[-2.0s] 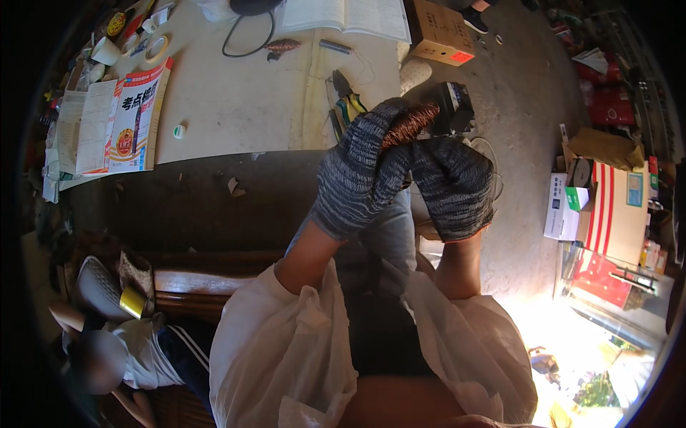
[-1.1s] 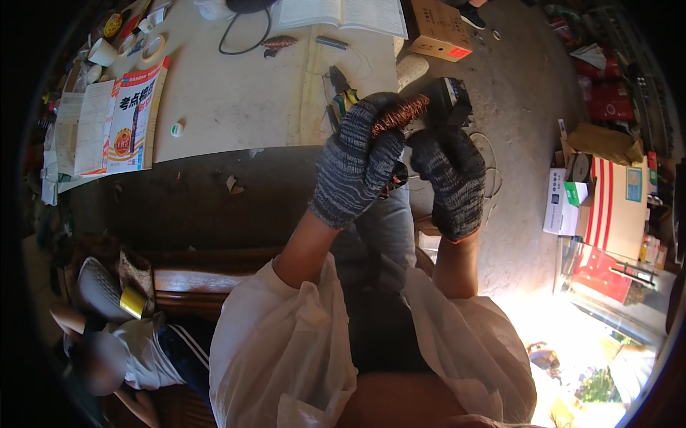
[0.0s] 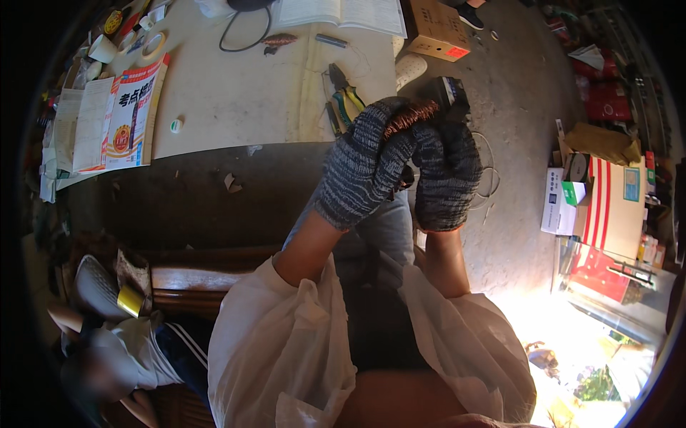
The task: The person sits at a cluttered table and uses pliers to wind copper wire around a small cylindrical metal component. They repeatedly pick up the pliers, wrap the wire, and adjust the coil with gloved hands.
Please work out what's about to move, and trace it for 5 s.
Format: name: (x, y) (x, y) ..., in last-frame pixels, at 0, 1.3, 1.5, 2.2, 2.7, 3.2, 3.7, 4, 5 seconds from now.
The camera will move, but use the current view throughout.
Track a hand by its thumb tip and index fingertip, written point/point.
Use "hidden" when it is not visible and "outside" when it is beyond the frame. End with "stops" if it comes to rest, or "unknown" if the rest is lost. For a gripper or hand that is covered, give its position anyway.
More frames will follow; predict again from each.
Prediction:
copper wire bundle: (412, 117) (398, 106) (397, 104) (392, 103) (329, 83) (263, 84) (280, 85) (265, 70) (260, 139)
round slotted metal motor stator: (402, 179) (402, 179) (402, 179) (402, 179) (358, 144) (339, 149) (381, 197) (357, 183) (349, 152)
left hand: (407, 137)/(403, 104) (370, 111)/(378, 95) (372, 113)/(376, 99) (374, 115)/(374, 103) (311, 90)/(322, 90) (256, 84)/(271, 81) (269, 85)/(279, 87) (241, 79)/(254, 75) (261, 147)/(247, 131)
right hand: (422, 136)/(425, 130) (426, 123)/(401, 130) (421, 126)/(403, 129) (412, 144)/(401, 141) (390, 156)/(396, 126) (352, 167)/(351, 140) (389, 194)/(371, 171) (356, 197)/(354, 181) (362, 140)/(353, 132)

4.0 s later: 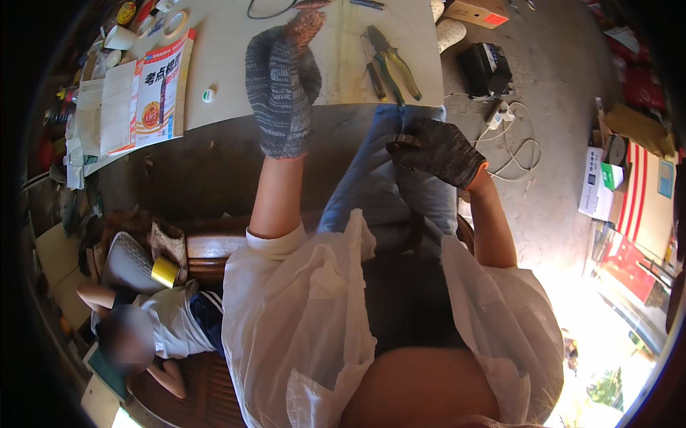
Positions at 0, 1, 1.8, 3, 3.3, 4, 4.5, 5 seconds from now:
copper wire bundle: (305, 28) (301, 100) (259, 79) (281, 134) (266, 104) (233, 122) (173, 119) (169, 157)
round slotted metal motor stator: (406, 144) (405, 113) (381, 130) (454, 93) (463, 133) (464, 99) (439, 166) (384, 60)
left hand: (280, 37)/(294, 34) (303, 108)/(288, 92) (272, 88)/(262, 65) (289, 145)/(275, 122) (263, 112)/(252, 97) (241, 125)/(225, 115) (188, 119)/(166, 115) (171, 156)/(161, 156)
right hand: (402, 160)/(401, 144) (410, 101)/(400, 93) (373, 142)/(378, 127) (465, 76)/(456, 78) (472, 105)/(453, 114) (480, 74)/(466, 82) (441, 147)/(426, 136) (386, 32)/(375, 42)

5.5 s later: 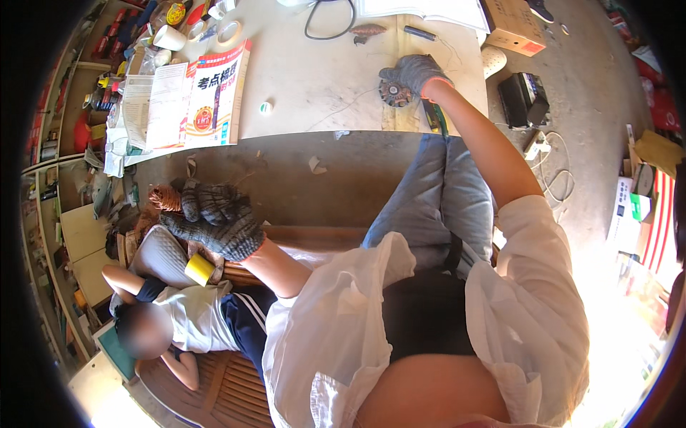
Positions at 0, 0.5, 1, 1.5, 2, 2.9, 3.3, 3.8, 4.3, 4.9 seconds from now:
copper wire bundle: (166, 198) (381, 97) (382, 93) (365, 97) (388, 127) (376, 122) (394, 138) (364, 134) (376, 140) (368, 117)
left hand: (161, 212)/(179, 196) (357, 108)/(374, 95) (365, 108)/(371, 88) (349, 111)/(357, 94) (371, 133)/(371, 112) (377, 131)/(365, 108) (380, 141)/(382, 123) (368, 143)/(360, 120) (363, 145)/(365, 123) (354, 122)/(356, 114)
right hand: (382, 71)/(404, 77) (415, 116)/(402, 91) (394, 160)/(389, 129) (381, 164)/(376, 141) (428, 149)/(415, 136) (405, 157)/(394, 141) (407, 149)/(397, 135) (392, 135)/(388, 128) (397, 127)/(389, 123) (386, 144)/(381, 139)

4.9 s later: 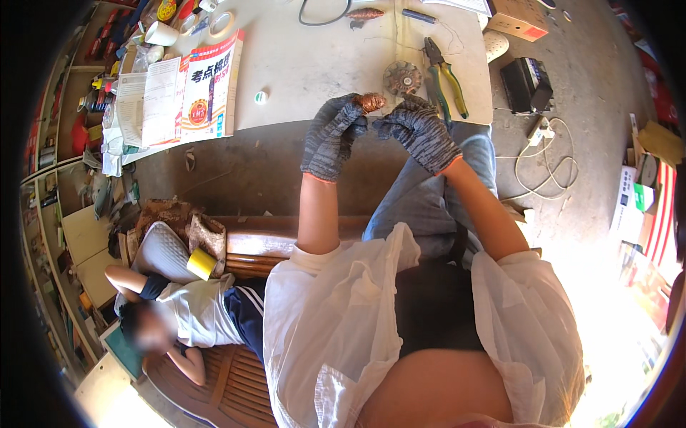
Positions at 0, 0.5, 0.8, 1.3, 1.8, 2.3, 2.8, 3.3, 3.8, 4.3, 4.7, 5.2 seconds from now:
copper wire bundle: (369, 103) (375, 105) (379, 110) (373, 130) (370, 100) (366, 125) (361, 129) (367, 141) (403, 116) (430, 121) (441, 172) (450, 160)
round slotted metal motor stator: (402, 79) (402, 79) (402, 79) (402, 79) (402, 79) (405, 83) (398, 86) (398, 87) (468, 74) (473, 134) (485, 109) (513, 104)
left hand: (354, 108)/(355, 99) (356, 108)/(361, 98) (359, 108)/(367, 97) (370, 135)/(371, 117) (355, 109)/(358, 97) (350, 130)/(365, 112) (345, 136)/(356, 116) (358, 148)/(364, 126) (404, 126)/(394, 107) (416, 128)/(414, 108) (430, 183)/(440, 153) (450, 166)/(449, 144)
right hand: (387, 130)/(382, 125) (390, 130)/(381, 122) (395, 131)/(390, 122) (394, 107)/(392, 105) (384, 119)/(381, 112) (412, 92)/(409, 75) (382, 95)/(398, 74) (383, 102)/(392, 90) (425, 72)/(436, 63) (448, 127)/(446, 112) (451, 110)/(465, 89) (474, 97)/(489, 87)

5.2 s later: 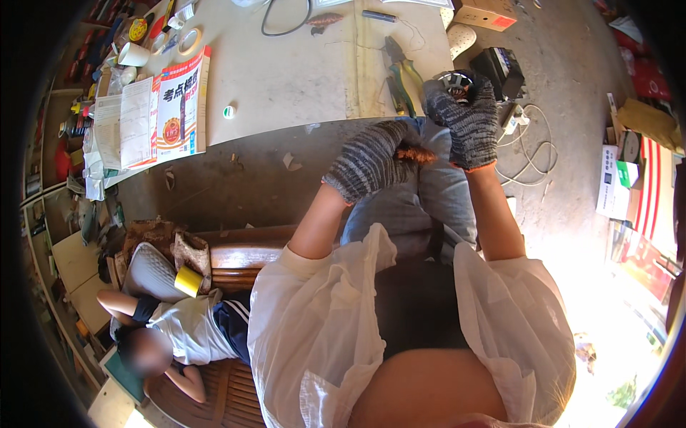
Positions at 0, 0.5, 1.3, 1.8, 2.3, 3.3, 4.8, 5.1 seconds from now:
copper wire bundle: (415, 156) (402, 114) (415, 155) (422, 154) (423, 153) (399, 105) (407, 125) (406, 117)
round slotted metal motor stator: (456, 89) (442, 145) (443, 123) (459, 105) (463, 107) (444, 139) (455, 140) (435, 167)
left hand: (415, 162)/(413, 140) (400, 128)/(388, 108) (411, 168)/(421, 141) (420, 173)/(420, 138) (419, 168)/(420, 135) (399, 117)/(390, 101) (405, 137)/(399, 115) (387, 126)/(383, 106)
right hand: (433, 90)/(448, 78) (426, 147)/(434, 134) (420, 130)/(443, 101) (457, 85)/(456, 84) (465, 84)/(459, 84) (441, 128)/(437, 117) (470, 120)/(457, 130) (445, 153)/(429, 142)

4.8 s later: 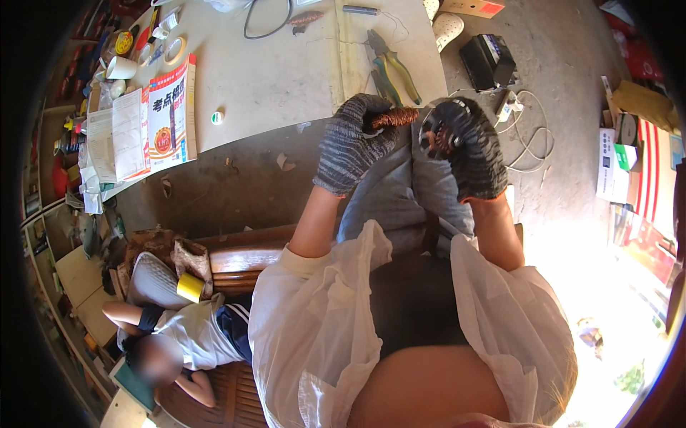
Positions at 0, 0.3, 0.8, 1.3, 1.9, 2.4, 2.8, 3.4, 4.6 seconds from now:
copper wire bundle: (394, 118) (392, 110) (425, 137) (412, 108) (439, 135) (440, 134) (445, 170) (409, 103) (438, 140)
round slotted metal motor stator: (442, 131) (422, 159) (440, 173) (446, 159) (467, 126) (459, 109) (470, 93) (455, 147) (470, 109)
left hand: (392, 130)/(386, 108) (374, 120)/(368, 100) (426, 150)/(428, 123) (405, 114)/(404, 99) (420, 138)/(424, 124) (426, 147)/(423, 118) (431, 179)/(434, 155) (404, 114)/(398, 110) (432, 151)/(416, 135)
right hand: (457, 109)/(444, 120) (432, 144)/(417, 134) (447, 155)/(433, 147) (453, 153)/(447, 137) (472, 110)/(461, 103) (458, 107)/(457, 90) (470, 93)/(469, 77) (458, 142)/(451, 124) (481, 105)/(477, 93)

